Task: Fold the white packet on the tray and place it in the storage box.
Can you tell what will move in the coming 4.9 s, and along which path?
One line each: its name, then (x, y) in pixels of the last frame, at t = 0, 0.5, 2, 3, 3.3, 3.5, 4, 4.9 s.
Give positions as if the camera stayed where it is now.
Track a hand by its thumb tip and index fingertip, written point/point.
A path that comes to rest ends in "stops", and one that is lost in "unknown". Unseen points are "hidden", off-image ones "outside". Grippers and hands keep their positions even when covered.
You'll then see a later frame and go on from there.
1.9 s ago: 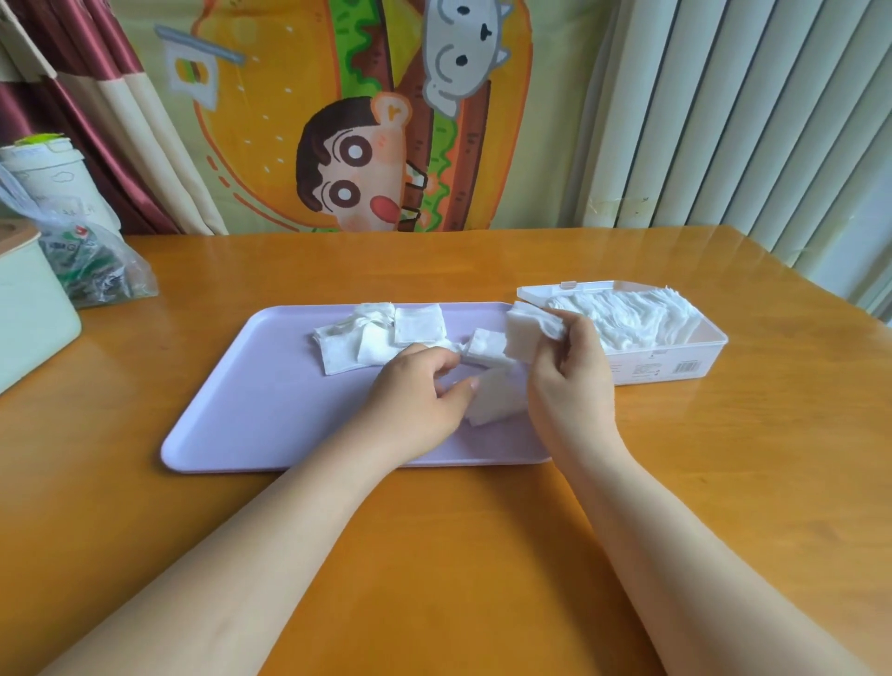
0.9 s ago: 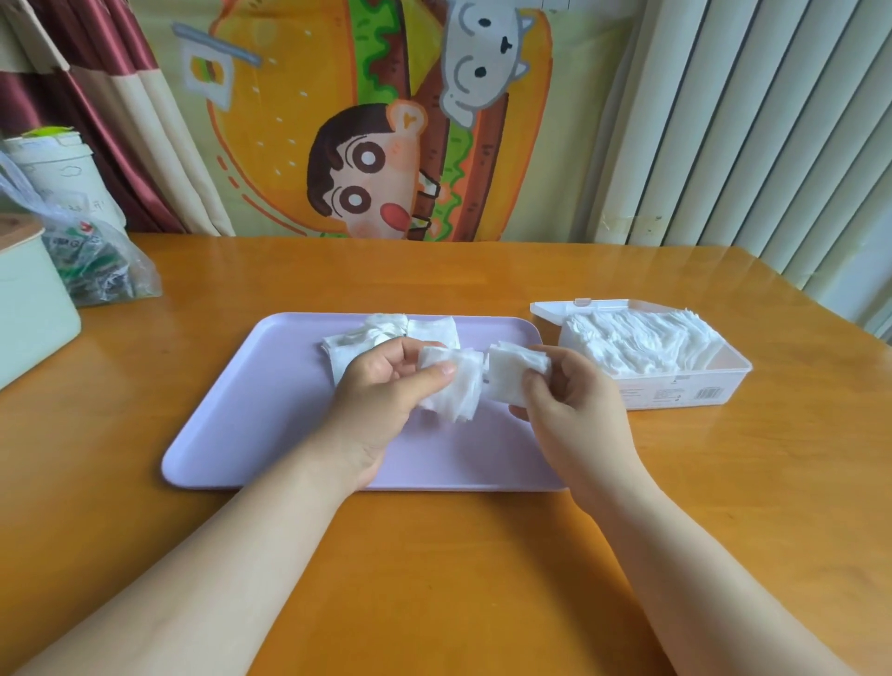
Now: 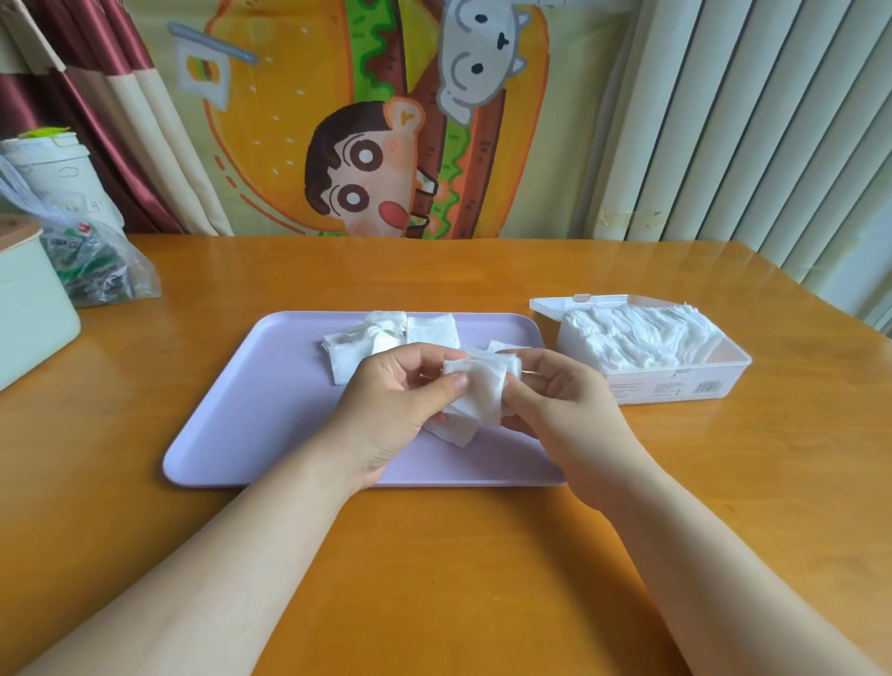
stack of white cotton pads: (499, 374) (480, 389) (505, 382) (488, 390) (480, 397) (474, 404) (480, 401) (483, 404)
white cotton pad: (454, 428) (454, 428) (478, 412) hidden hidden hidden hidden hidden
left hand: (464, 381)/(468, 365) (456, 369)/(454, 365) (467, 402)/(471, 352) (483, 409)/(481, 381) (487, 425)/(483, 383) (485, 444)/(486, 400) (477, 422)/(471, 410) (462, 392)/(454, 388)
right hand: (502, 377)/(489, 364) (487, 381)/(484, 356) (502, 394)/(506, 363) (506, 407)/(479, 356) (506, 421)/(476, 361) (505, 422)/(474, 362) (493, 423)/(473, 366) (499, 387)/(487, 368)

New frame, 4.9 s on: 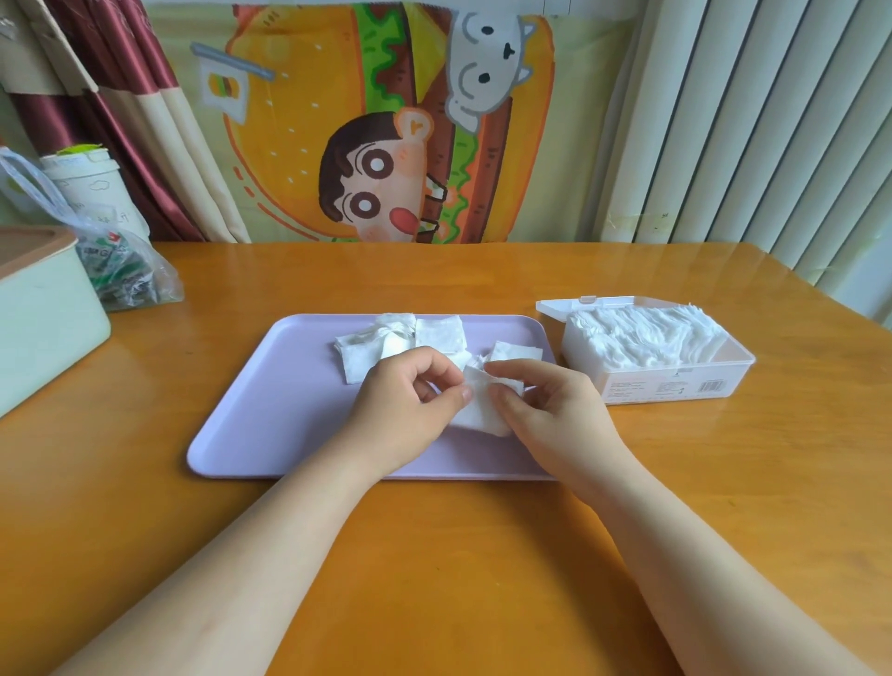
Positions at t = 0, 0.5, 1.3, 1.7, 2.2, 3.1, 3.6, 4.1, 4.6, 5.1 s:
stack of white cotton pads: (486, 401) (474, 407) (493, 385) (575, 344) (546, 352) (499, 378) (504, 396) (498, 395) (507, 383) (509, 383)
white cotton pad: (516, 354) (516, 354) (516, 354) (516, 354) (471, 407) (487, 404) hidden hidden hidden hidden
white cotton pad: hidden hidden hidden hidden hidden hidden hidden (434, 376) (435, 420) (436, 407)
left hand: (467, 389)/(459, 386) (462, 379)/(458, 373) (466, 389)/(470, 368) (506, 346)/(524, 338) (474, 413)/(465, 394) (487, 406)/(481, 375) (496, 415)/(490, 396) (420, 363)/(434, 346) (449, 410)/(427, 404) (446, 393)/(449, 383)
right hand: (502, 385)/(491, 366) (493, 386)/(483, 377) (501, 387)/(500, 368) (577, 352)/(596, 340) (550, 357)/(570, 344) (510, 392)/(496, 377) (523, 414)/(507, 370) (510, 406)/(502, 367) (508, 392)/(522, 353) (509, 387)/(525, 351)

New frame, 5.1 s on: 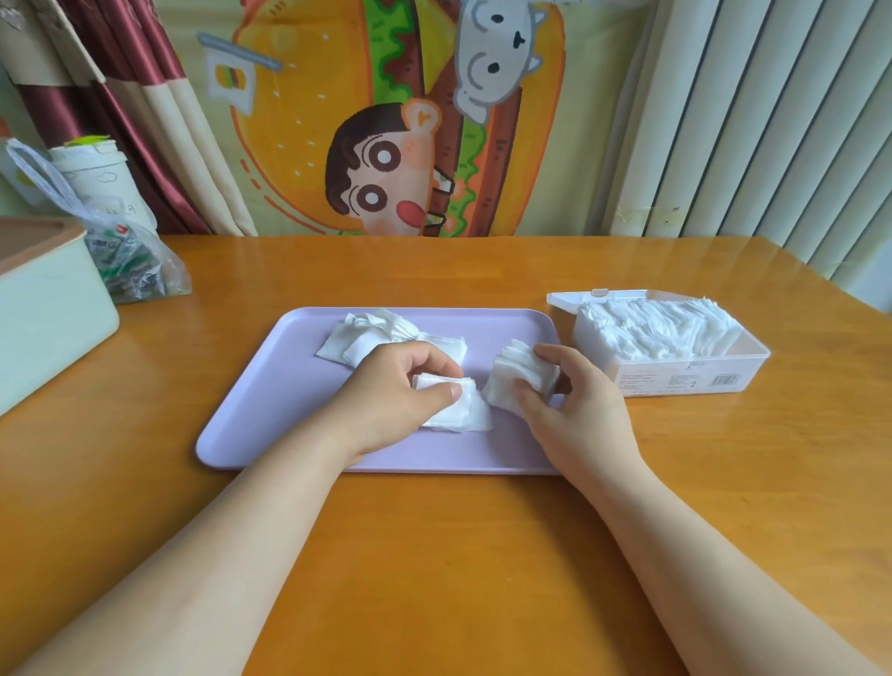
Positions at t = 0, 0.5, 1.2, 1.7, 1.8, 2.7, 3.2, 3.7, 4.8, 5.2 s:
stack of white cotton pads: (520, 376) (512, 372) (511, 381) (536, 368) (536, 369) (520, 371) (513, 379) (507, 387) (515, 371) (554, 331)
white cotton pad: (446, 400) (490, 404) hidden hidden hidden hidden hidden hidden hidden hidden
white cotton pad: (475, 414) (475, 414) (475, 414) (473, 388) (474, 379) (493, 391) (492, 395) hidden hidden hidden
left hand: (456, 386)/(459, 376) (482, 401)/(489, 364) (468, 407)/(464, 368) (475, 389)/(464, 369) (482, 394)/(475, 348) (496, 400)/(486, 361) (505, 402)/(487, 371) (500, 399)/(480, 367) (517, 409)/(511, 371) (540, 337)/(549, 322)
right hand: (520, 381)/(536, 344) (524, 403)/(522, 355) (517, 390)/(527, 348) (535, 375)/(553, 336) (535, 375)/(555, 334) (509, 393)/(526, 354) (511, 390)/(529, 364) (508, 407)/(525, 369) (531, 397)/(506, 333) (554, 334)/(561, 296)

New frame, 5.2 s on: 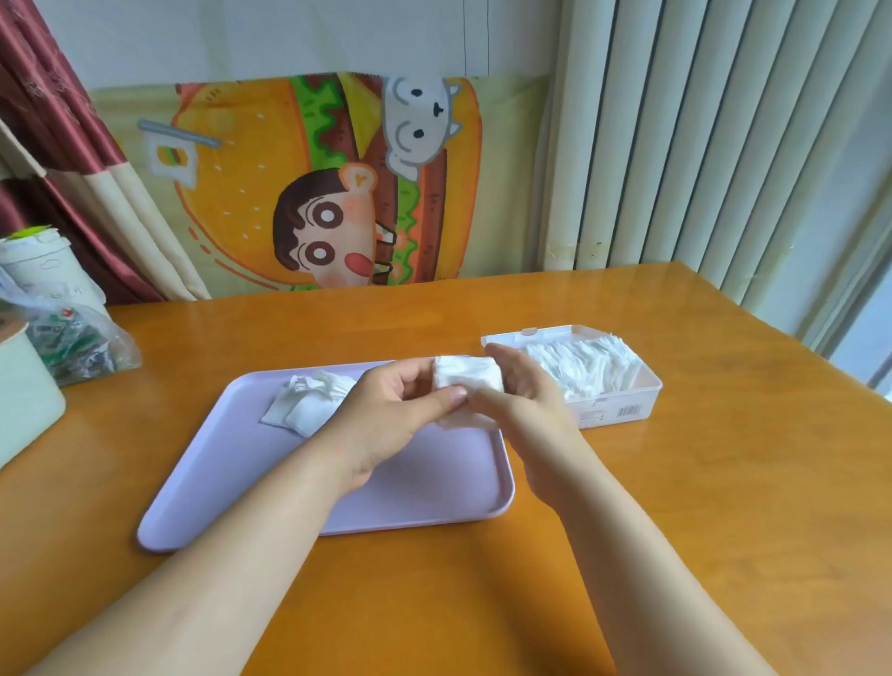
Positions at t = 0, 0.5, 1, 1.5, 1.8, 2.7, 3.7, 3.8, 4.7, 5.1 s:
stack of white cotton pads: (467, 386) (644, 336) (630, 353) (611, 363) hidden hidden hidden hidden hidden hidden
small stack of white cotton pads: (381, 401) (381, 401) (381, 401) (381, 401) (381, 401) (406, 423) (437, 412) (439, 400) (439, 411) (440, 413)
bunch of white cotton pads: (311, 400) (311, 400) (311, 400) (311, 400) (311, 400) (311, 400) (364, 384) (381, 394) (367, 395) (391, 416)
left hand: (456, 392)/(464, 377) (573, 342)/(584, 334) (588, 377)/(605, 380) (574, 386)/(594, 391) (574, 385)/(593, 389) (381, 423)/(401, 408) (352, 376)/(366, 368) (370, 388)/(381, 382) (358, 395)/(362, 368) (393, 418)/(384, 390)
right hand: (459, 394)/(474, 352) (648, 318)/(662, 329) (623, 352)/(648, 365) (614, 362)/(625, 379) (582, 375)/(605, 359) (420, 417)/(409, 390) (445, 410)/(433, 397) (446, 398)/(437, 407) (456, 397)/(446, 397) (438, 424)/(438, 403)

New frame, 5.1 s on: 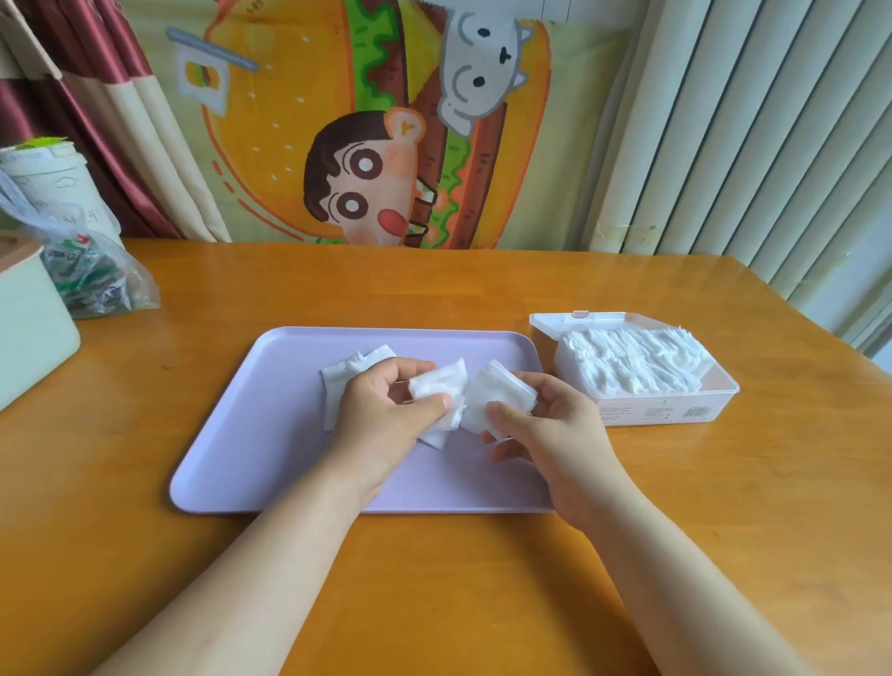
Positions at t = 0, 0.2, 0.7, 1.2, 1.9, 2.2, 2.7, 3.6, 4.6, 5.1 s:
small stack of white cotton pads: (496, 397) (509, 396) (497, 402) (500, 402) (482, 431) (488, 427) (496, 425) (485, 416) (474, 424) (491, 410)
bunch of white cotton pads: (439, 394) (436, 393) (432, 376) (445, 386) (447, 381) (422, 368) (472, 401) hidden hidden hidden
left hand: (444, 398)/(436, 367) (434, 385)/(427, 379) (430, 365)/(442, 362) (441, 375)/(456, 375) (443, 374)/(457, 374) (413, 360)/(423, 345) (466, 401)/(455, 381) (475, 418)/(459, 388) (417, 422)/(413, 384) (425, 404)/(419, 403)
right hand: (496, 410)/(497, 386) (506, 398)/(504, 391) (508, 393)/(499, 389) (508, 392)/(499, 394) (480, 419)/(473, 424) (488, 413)/(483, 418) (493, 400)/(484, 389) (491, 406)/(484, 387) (483, 425)/(480, 388) (501, 404)/(504, 376)

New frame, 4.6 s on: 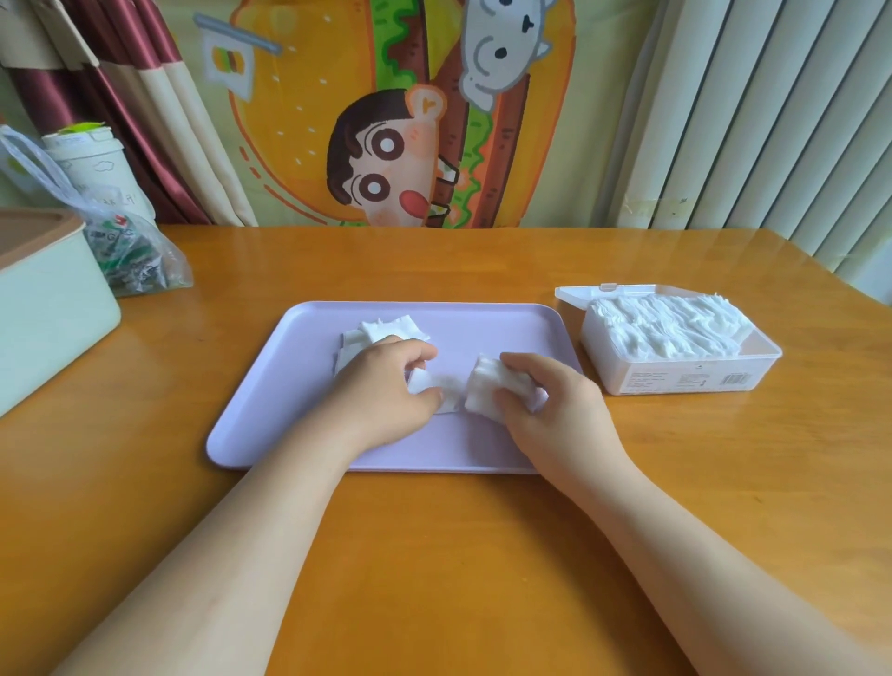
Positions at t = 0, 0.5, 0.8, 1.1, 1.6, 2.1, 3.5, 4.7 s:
small stack of white cotton pads: (499, 387) (516, 372) (516, 373) (514, 368) (501, 380) (489, 391) (533, 366) (498, 392)
white cotton pad: (438, 392) (449, 383) (452, 378) (488, 390) (486, 395) hidden hidden hidden
left hand: (441, 389)/(436, 353) (449, 369)/(443, 368) (440, 359)/(451, 353) (476, 382)/(482, 354) (479, 381)/(478, 369) (481, 391)/(471, 348) (474, 403)/(484, 385) (478, 378)/(466, 378)
right hand: (508, 390)/(504, 354) (527, 368)/(529, 341) (525, 370)/(527, 343) (515, 381)/(525, 346) (510, 378)/(505, 353) (509, 392)/(497, 356) (535, 372)/(541, 349) (508, 392)/(507, 362)

